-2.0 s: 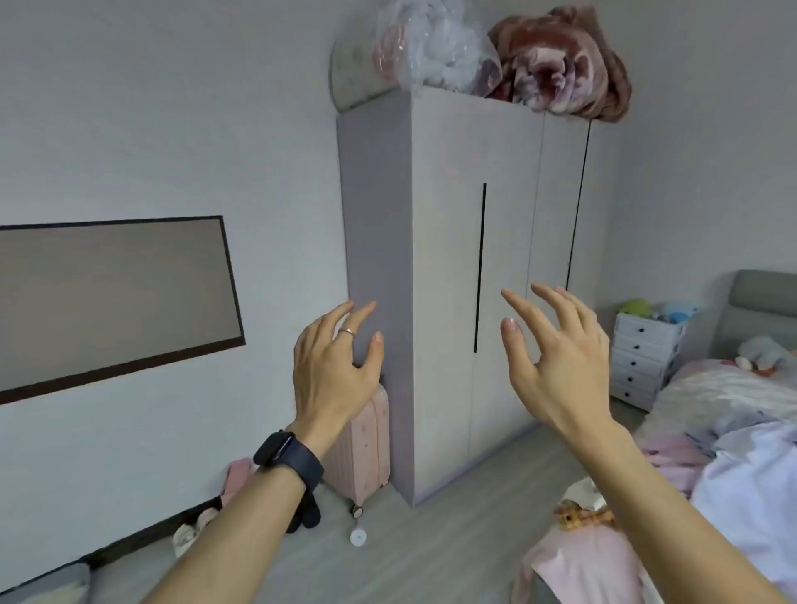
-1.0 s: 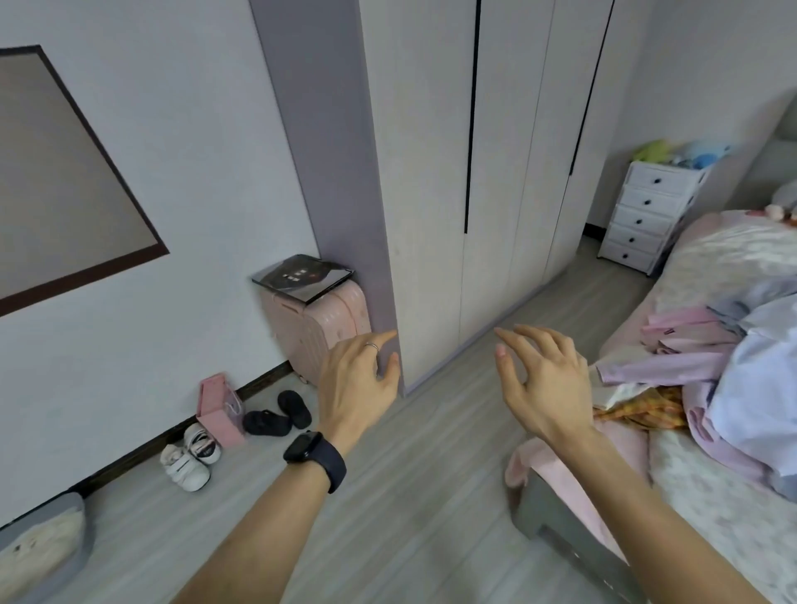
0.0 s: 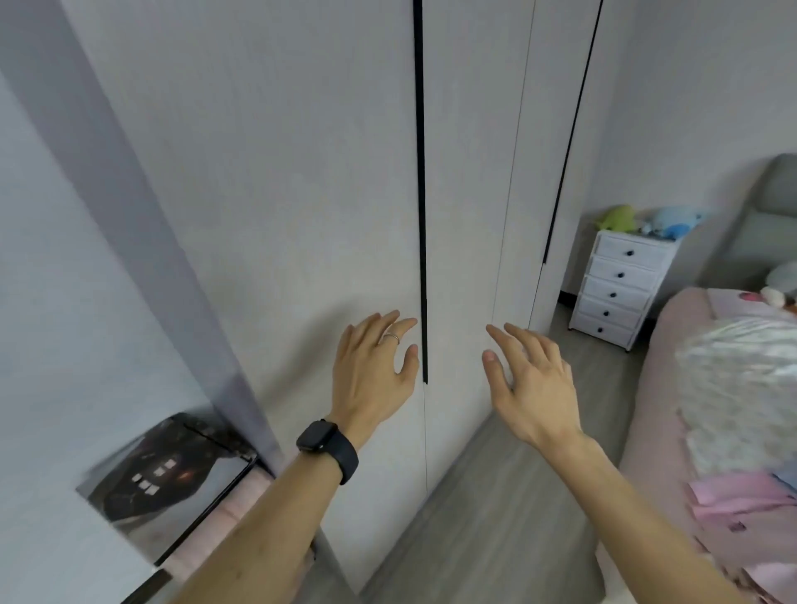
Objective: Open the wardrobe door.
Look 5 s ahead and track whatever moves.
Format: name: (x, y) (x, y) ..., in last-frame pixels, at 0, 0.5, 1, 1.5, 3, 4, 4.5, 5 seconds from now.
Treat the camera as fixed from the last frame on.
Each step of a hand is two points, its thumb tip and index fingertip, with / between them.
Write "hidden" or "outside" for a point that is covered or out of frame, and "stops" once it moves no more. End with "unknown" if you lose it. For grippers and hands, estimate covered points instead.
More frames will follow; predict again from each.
wardrobe door with black handle: (299, 224) (283, 175) (287, 188) (313, 201) (347, 335) (381, 339) stops
plain wardrobe door: (467, 199) (467, 199) (467, 199) (467, 199) (467, 199) (467, 199) (422, 181) (446, 183)
left hand: (409, 347)/(409, 320) (425, 242)/(408, 224) (417, 228)/(408, 234) (431, 235)/(422, 235) (531, 486)/(516, 494) (458, 363)/(436, 349) (432, 234)/(421, 225) (461, 242)/(455, 238)
right hand: (492, 357)/(494, 330) (460, 229)/(453, 207) (432, 210)/(437, 178) (428, 218)/(434, 182) (507, 531)/(488, 502) (484, 306)/(463, 296) (461, 204)/(461, 172) (476, 234)/(480, 198)

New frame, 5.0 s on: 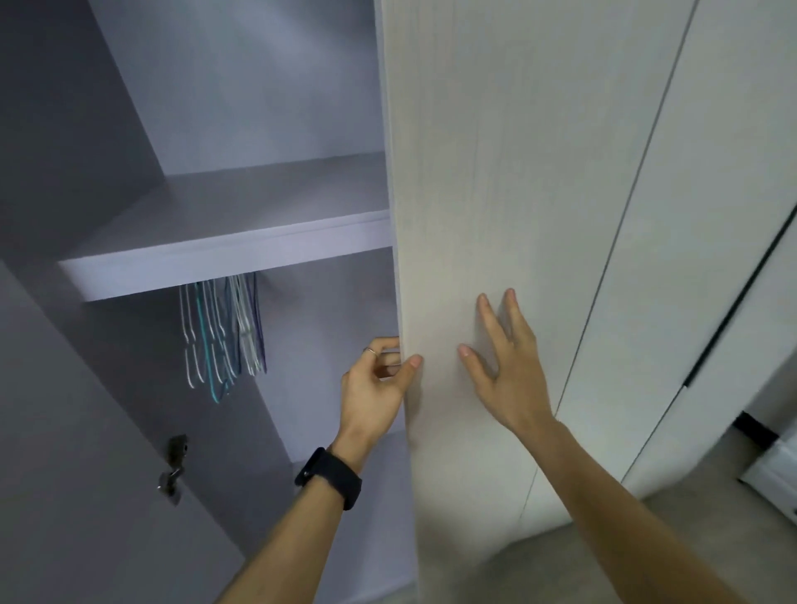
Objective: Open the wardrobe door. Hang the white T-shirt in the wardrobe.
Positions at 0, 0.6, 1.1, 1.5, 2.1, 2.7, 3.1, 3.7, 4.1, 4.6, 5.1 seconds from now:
plain wardrobe door: (504, 249) (595, 397) (765, 381) outside outside (790, 307) stops
left hand: (417, 356)/(409, 347) (561, 469)/(557, 425) (728, 514)/(756, 452) (757, 515)/outside (741, 494)/outside outside unknown
right hand: (465, 345)/(486, 297) (529, 527)/(564, 469) (732, 584)/outside outside outside outside unknown

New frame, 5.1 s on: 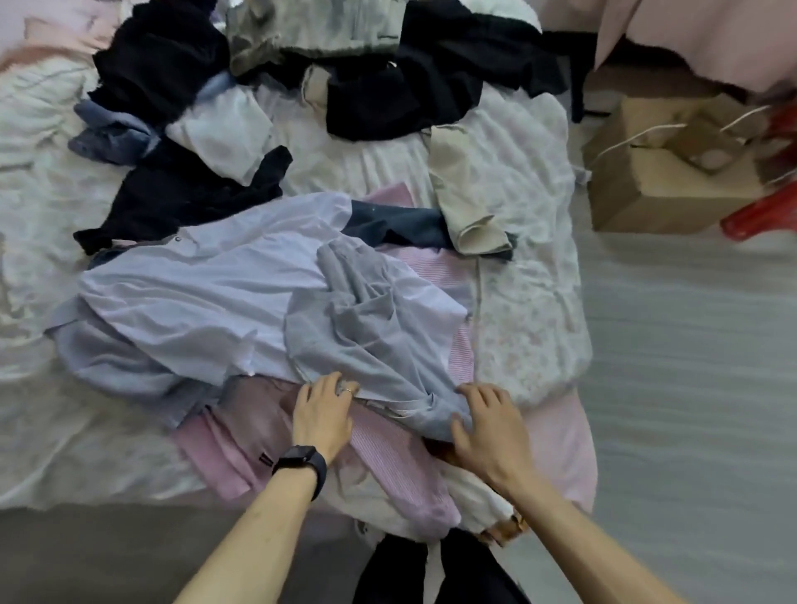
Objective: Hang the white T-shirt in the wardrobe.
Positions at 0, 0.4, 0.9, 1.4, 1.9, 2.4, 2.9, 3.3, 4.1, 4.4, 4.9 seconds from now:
off-white T-shirt with dog print: (367, 336) (363, 338) (288, 272) outside outside hidden hidden hidden outside outside outside
left hand: (345, 409)/(354, 380) (308, 388)/(322, 380) (48, 196)/(101, 236) unknown
right hand: (455, 421)/(456, 394) (432, 418)/(431, 404) (427, 166)/(443, 160) unknown

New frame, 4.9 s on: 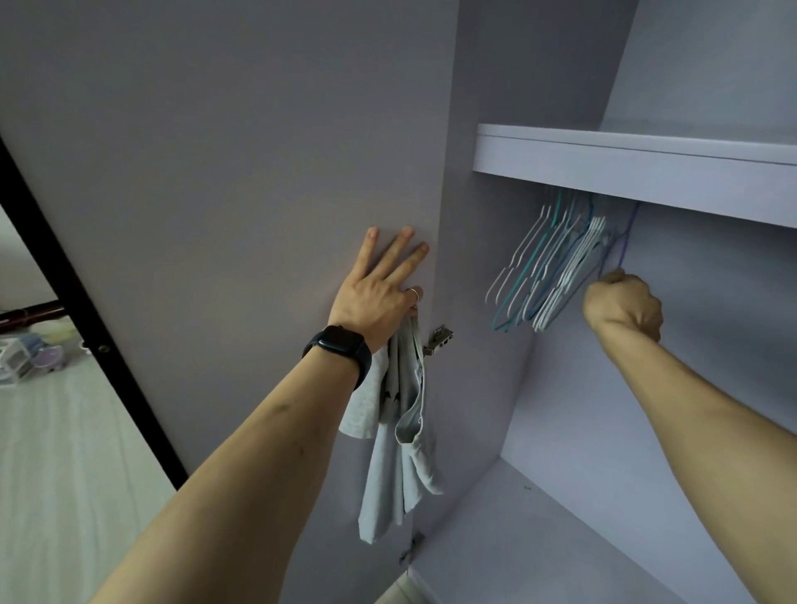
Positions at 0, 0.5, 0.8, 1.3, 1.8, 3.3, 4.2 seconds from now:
wardrobe door with black handle: (237, 237) (254, 209) stops
off-white T-shirt with dog print: (396, 423) (429, 435) (485, 543) outside outside (550, 492) (612, 522)
purple wire hanger: (616, 259) (617, 337) (636, 427) (628, 501) (660, 518) (672, 408) (694, 344)
left hand: (413, 301)/(412, 289) (454, 335)/(451, 339) (513, 446)/(513, 423) (569, 528)/(575, 534) (581, 517)/(602, 501) (507, 262)/(506, 267) (601, 345)/(600, 342)
right hand: (622, 273)/(618, 292) (629, 403)/(625, 452) (673, 522)/outside outside (759, 484)/(704, 479) (750, 439)/(759, 480) (666, 325)/(700, 374)

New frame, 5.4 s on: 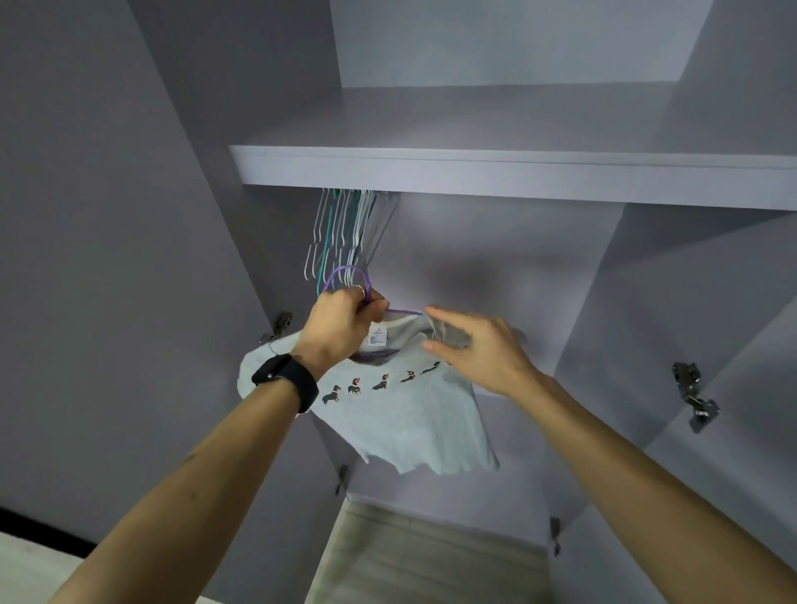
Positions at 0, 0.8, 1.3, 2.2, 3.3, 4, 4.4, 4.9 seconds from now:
off-white T-shirt with dog print: (392, 405) (404, 417) (458, 437) (586, 338) (612, 307) (611, 293) (611, 293) hidden
purple wire hanger: (367, 311) (417, 330) (482, 333) (615, 252) (635, 241) (632, 235) hidden hidden
left hand: (380, 301)/(377, 311) (422, 314)/(421, 321) (455, 308)/(450, 287) (543, 195)/(541, 148) (538, 205)/(535, 151) (538, 415)/(553, 389) outside unknown
right hand: (430, 337)/(430, 306) (477, 347)/(473, 340) (534, 376)/(537, 384) (626, 286)/(624, 291) (651, 257)/(674, 257) (611, 463)/(612, 447) outside unknown

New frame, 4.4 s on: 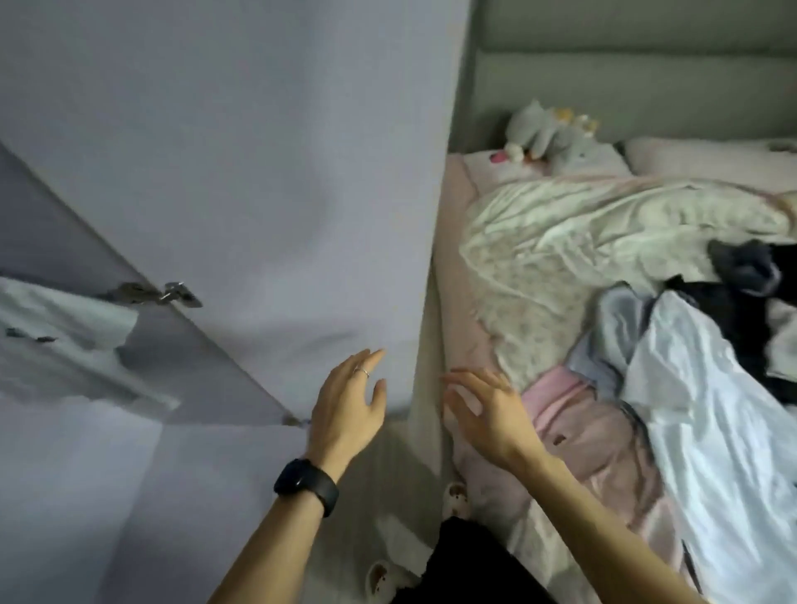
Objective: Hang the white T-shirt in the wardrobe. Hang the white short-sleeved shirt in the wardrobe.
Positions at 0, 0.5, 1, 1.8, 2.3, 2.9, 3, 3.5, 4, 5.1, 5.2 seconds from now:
white short-sleeved shirt with black lettering: (716, 436) (716, 436) (716, 436) (739, 443) (713, 520) (724, 541) (729, 534) (766, 573) outside (682, 351) (598, 372)
left hand: (380, 380)/(379, 347) (650, 383)/(666, 361) (668, 325)/(672, 304) (668, 361)/(666, 355) (630, 488)/(631, 487) (690, 430)/(714, 417) (695, 436)/(700, 429) (787, 511)/outside outside (582, 282)/(589, 263) (479, 324)/(486, 316)
right hand: (450, 396)/(442, 382) (729, 447)/(730, 428) (741, 322)/(750, 323) (695, 393)/(694, 386) (679, 592)/(674, 577) (630, 474)/(640, 480) (637, 484)/(647, 499) outside outside outside (768, 266)/(760, 262)

